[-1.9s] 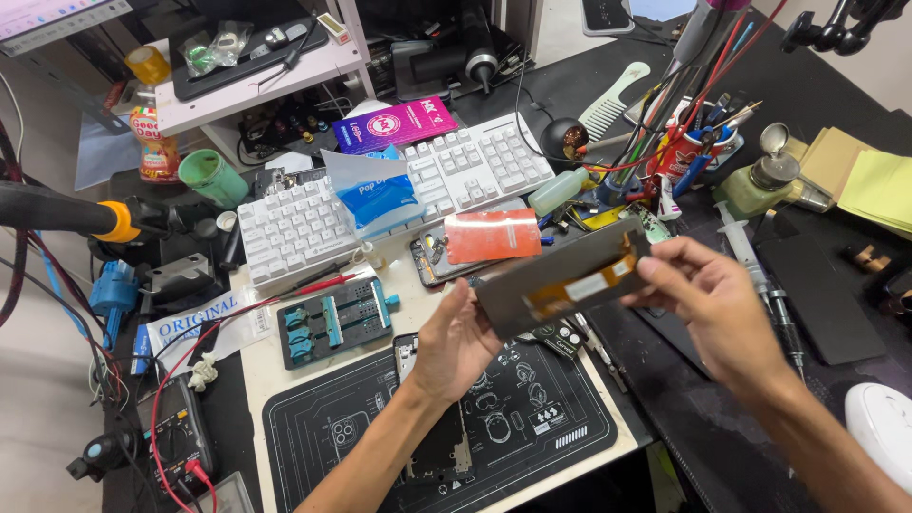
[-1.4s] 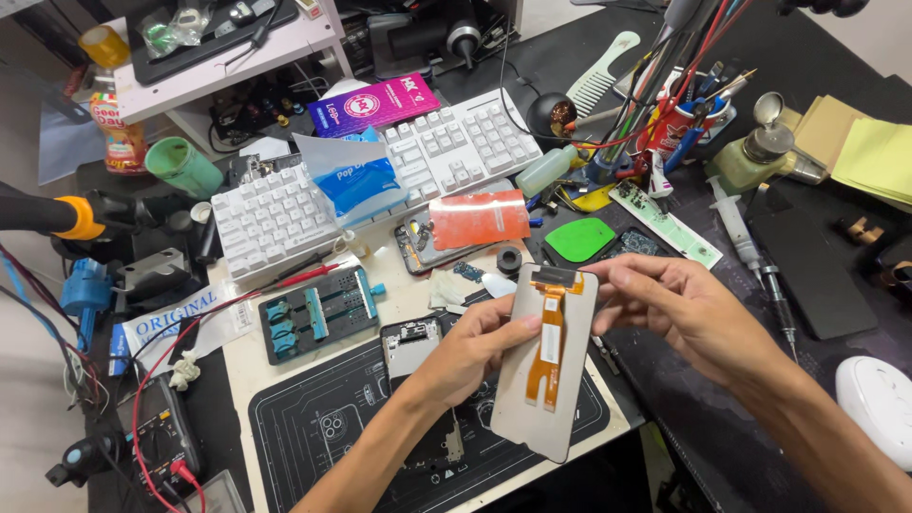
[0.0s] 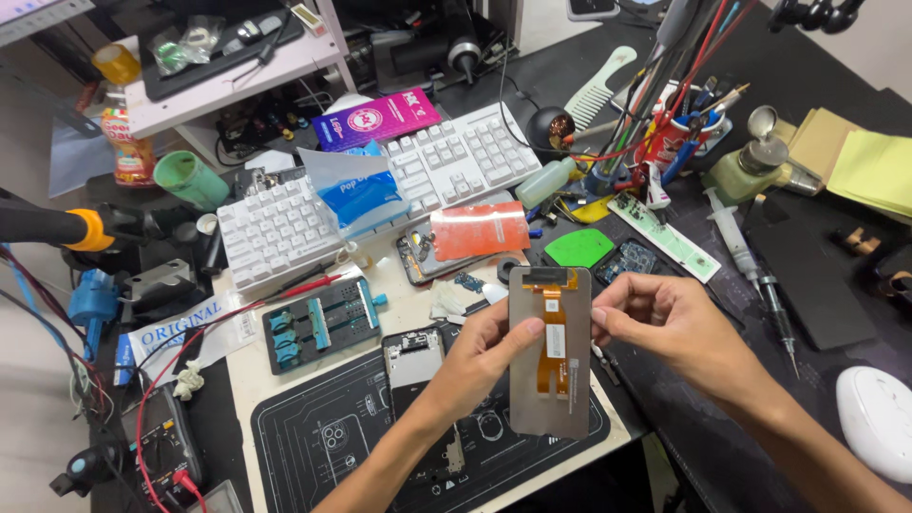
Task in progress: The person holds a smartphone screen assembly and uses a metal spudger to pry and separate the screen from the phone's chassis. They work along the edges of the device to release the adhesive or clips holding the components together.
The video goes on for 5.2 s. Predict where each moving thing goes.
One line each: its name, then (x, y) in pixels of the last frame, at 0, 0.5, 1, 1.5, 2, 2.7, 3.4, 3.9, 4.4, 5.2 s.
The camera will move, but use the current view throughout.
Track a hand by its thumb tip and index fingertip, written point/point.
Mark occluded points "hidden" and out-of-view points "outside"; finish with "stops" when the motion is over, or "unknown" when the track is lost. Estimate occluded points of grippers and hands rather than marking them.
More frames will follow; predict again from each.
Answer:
phone screen assembly with orange flex cable: (550, 351) (557, 351) (562, 351) (557, 351) (511, 313) (531, 345) (535, 341) (541, 334) (545, 337) (553, 301)
left hand: (535, 325)/(555, 309) (550, 330)/(568, 313) (558, 333)/(569, 309) (555, 334)/(560, 316) (492, 287)/(516, 275) (510, 308)/(536, 291) (513, 310)/(537, 295) (533, 315)/(548, 292) (542, 318)/(552, 295) (536, 323)/(544, 277)
right hand: (600, 315)/(594, 325) (593, 323)/(605, 323) (595, 331)/(618, 323) (603, 335)/(625, 320) (582, 345)/(610, 345) (588, 334)/(574, 334) (584, 339)/(580, 348) (579, 336)/(593, 340) (579, 346)/(597, 336) (546, 359)/(575, 248)

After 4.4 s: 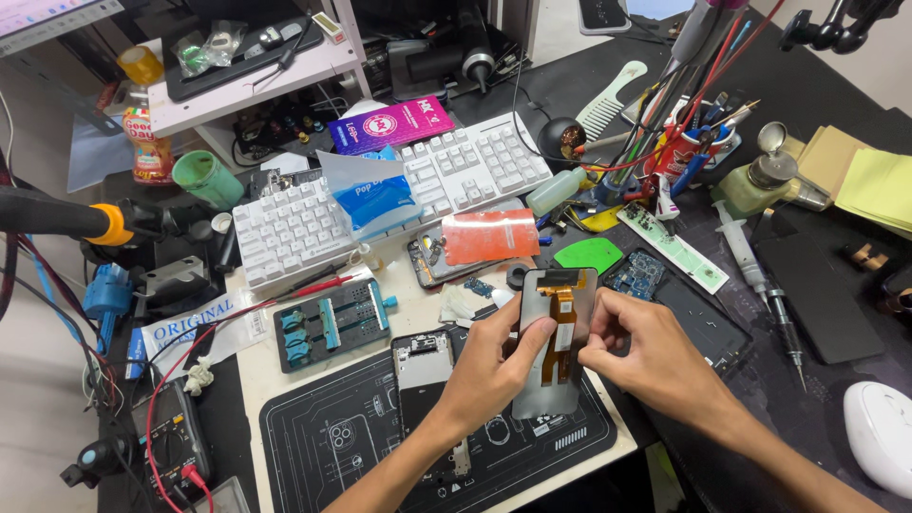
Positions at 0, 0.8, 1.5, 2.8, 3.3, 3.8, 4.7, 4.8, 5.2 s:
phone screen assembly with orange flex cable: (553, 342) (561, 307) (678, 280) (680, 302) stops
slim silver metal pry tool: (578, 323) (578, 323) (578, 323) (578, 323) (579, 331) (577, 301) (564, 275) stops
left hand: (550, 324)/(560, 301) (545, 328)/(552, 283) (536, 318)/(546, 296) (519, 304)/(528, 296) (521, 312)/(528, 305) (539, 317)/(542, 309) (537, 322)/(538, 306) stops
right hand: (585, 352)/(604, 343) (554, 365)/(584, 255) (667, 313)/(686, 216) (572, 320)/(558, 278) (585, 333)/(559, 284) (582, 302)/(566, 244) (583, 277)/(575, 247) (583, 275)/(574, 247) (583, 283)/(572, 253)

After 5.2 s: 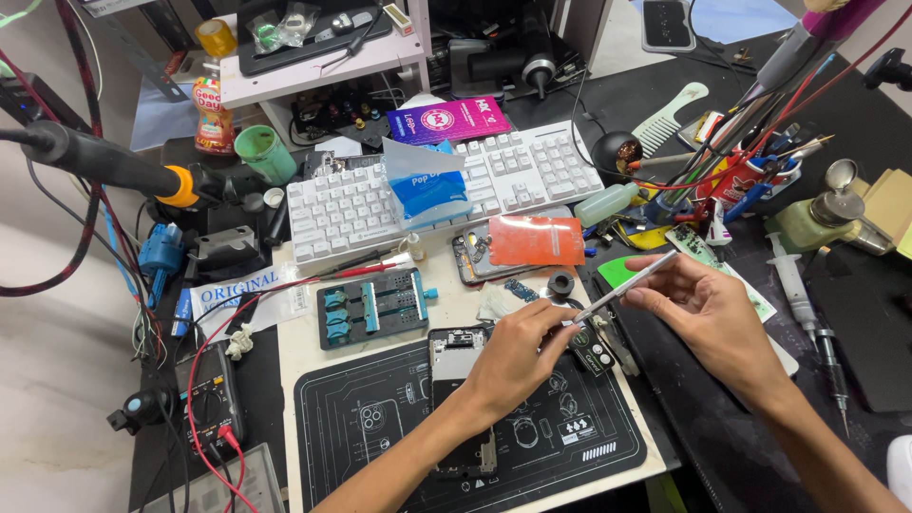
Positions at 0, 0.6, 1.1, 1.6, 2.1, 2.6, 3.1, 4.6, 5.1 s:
slim silver metal pry tool: (621, 289) (619, 288) (595, 288) (562, 310) (550, 341) (596, 366) (556, 397) (522, 361) (525, 370)
left hand: (577, 332)/(579, 316) (586, 343)/(582, 334) (583, 327)/(582, 327) (563, 306)/(568, 309) (547, 327)/(567, 317) (496, 365)/(515, 337) (420, 393)/(417, 354) (476, 436)/(465, 357) (492, 433)/(474, 357)
right hand: (634, 299)/(625, 268) (628, 295)/(612, 281) (607, 312)/(577, 296) (587, 336)/(560, 320) (590, 334)/(606, 333) (565, 390)/(567, 378) (514, 395)/(518, 382) (495, 349)/(500, 332) (502, 348)/(511, 330)

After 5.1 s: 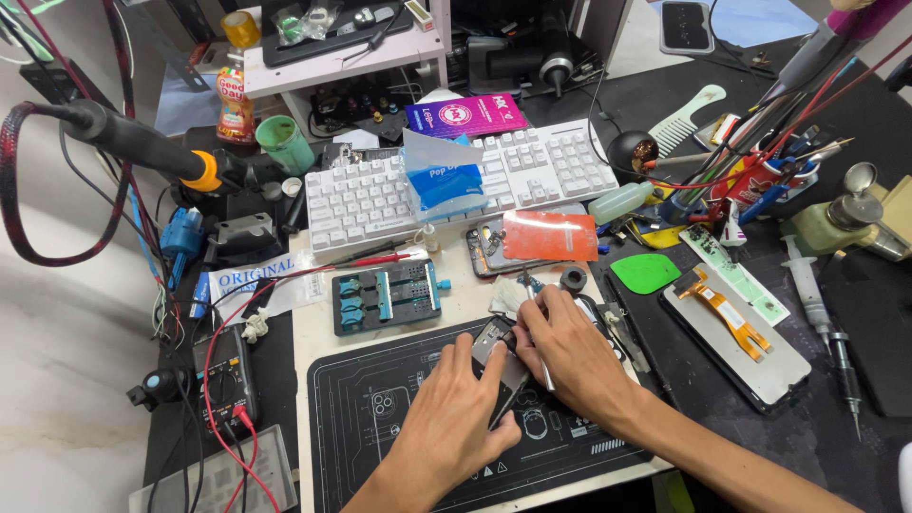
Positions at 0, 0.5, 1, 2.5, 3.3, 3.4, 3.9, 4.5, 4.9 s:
slim silver metal pry tool: (543, 359) (541, 359) (540, 358) (571, 352) (601, 364) (611, 363) (650, 362) (628, 360) (626, 356)
black and silver phone chassis: (484, 382) (484, 383) (485, 385) (486, 391) (479, 379) (476, 377) stops
left hand: (507, 421)/(491, 346) (511, 420)/(492, 349) (511, 421)/(490, 347) (505, 429)/(494, 352) (500, 418)/(488, 341) (497, 415)/(485, 337) (491, 407)/(477, 335) (493, 412)/(479, 336) (495, 415)/(480, 340)
right hand: (519, 338)/(528, 321) (517, 336)/(527, 319) (521, 336)/(525, 317) (534, 340)/(542, 335) (559, 346)/(569, 343) (568, 342)/(579, 338) (600, 333)/(611, 338) (586, 353)/(598, 340) (597, 349)/(599, 342)

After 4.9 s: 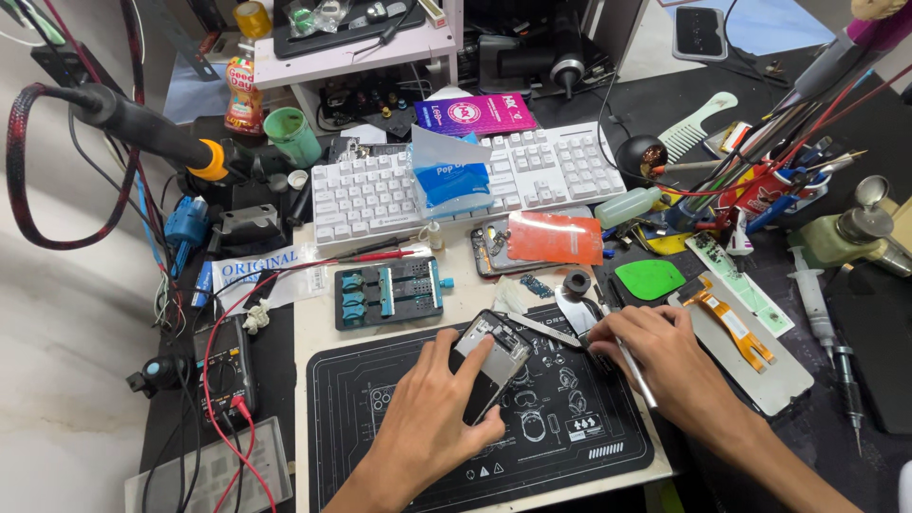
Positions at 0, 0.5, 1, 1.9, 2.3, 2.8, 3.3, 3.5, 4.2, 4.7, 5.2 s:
slim silver metal pry tool: (628, 359) (642, 365) (623, 383) (588, 394) (604, 374) (602, 371) (606, 371) (606, 371) (595, 377) stops
black and silver phone chassis: (473, 372) (466, 377) (475, 387) (517, 394) (527, 394) (528, 396) (532, 396) (532, 398) (529, 404) (529, 393) (531, 394)
left hand: (495, 414)/(481, 338) (496, 410)/(475, 327) (463, 366)/(482, 333) (498, 388)/(510, 375) (472, 410)/(503, 376) (494, 429)/(511, 405) (500, 431)/(504, 413) (498, 435)/(506, 418) (508, 451)/(507, 439) (503, 437)/(510, 426) (508, 432)/(516, 423)
right hand: (599, 351)/(601, 344) (597, 348)/(606, 341) (571, 366)/(584, 359) (542, 389)/(568, 384) (555, 376)/(583, 374) (555, 372)/(584, 370) (558, 370)/(589, 369) (557, 370)/(590, 369) (546, 385)/(578, 377) (546, 376)/(580, 370) (549, 376)/(581, 369)

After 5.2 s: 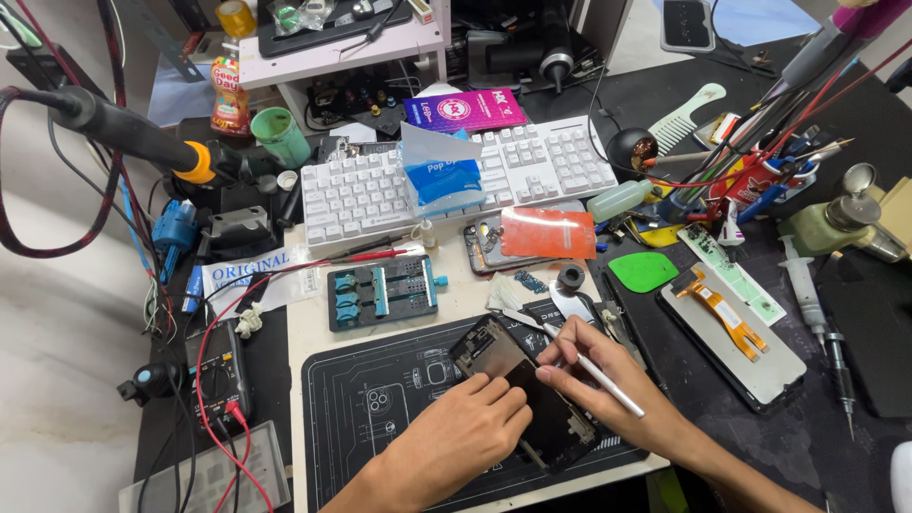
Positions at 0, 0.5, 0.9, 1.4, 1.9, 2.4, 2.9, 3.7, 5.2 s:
slim silver metal pry tool: (590, 368) (590, 372) (600, 363) (607, 354) (608, 353) (609, 352) (605, 354) (608, 406) (617, 471)
black and silver phone chassis: (524, 393) (520, 392) (525, 389) (530, 384) (533, 379) (535, 379) (533, 380) (498, 397) (502, 391)
left hand: (502, 432)/(510, 423) (489, 442)/(501, 422) (495, 439)/(500, 421) (475, 415)/(482, 396) (457, 394)/(470, 374) (445, 391)/(458, 368) (481, 394)/(466, 375) (481, 415)/(508, 382) (486, 412)/(512, 376)
right hand: (542, 375)/(573, 367) (539, 377)/(571, 368) (549, 366)/(580, 358) (557, 356)/(587, 349) (559, 354)/(589, 347) (560, 352)/(591, 347) (558, 354)/(589, 350) (576, 387)/(567, 363) (579, 450)/(583, 436)

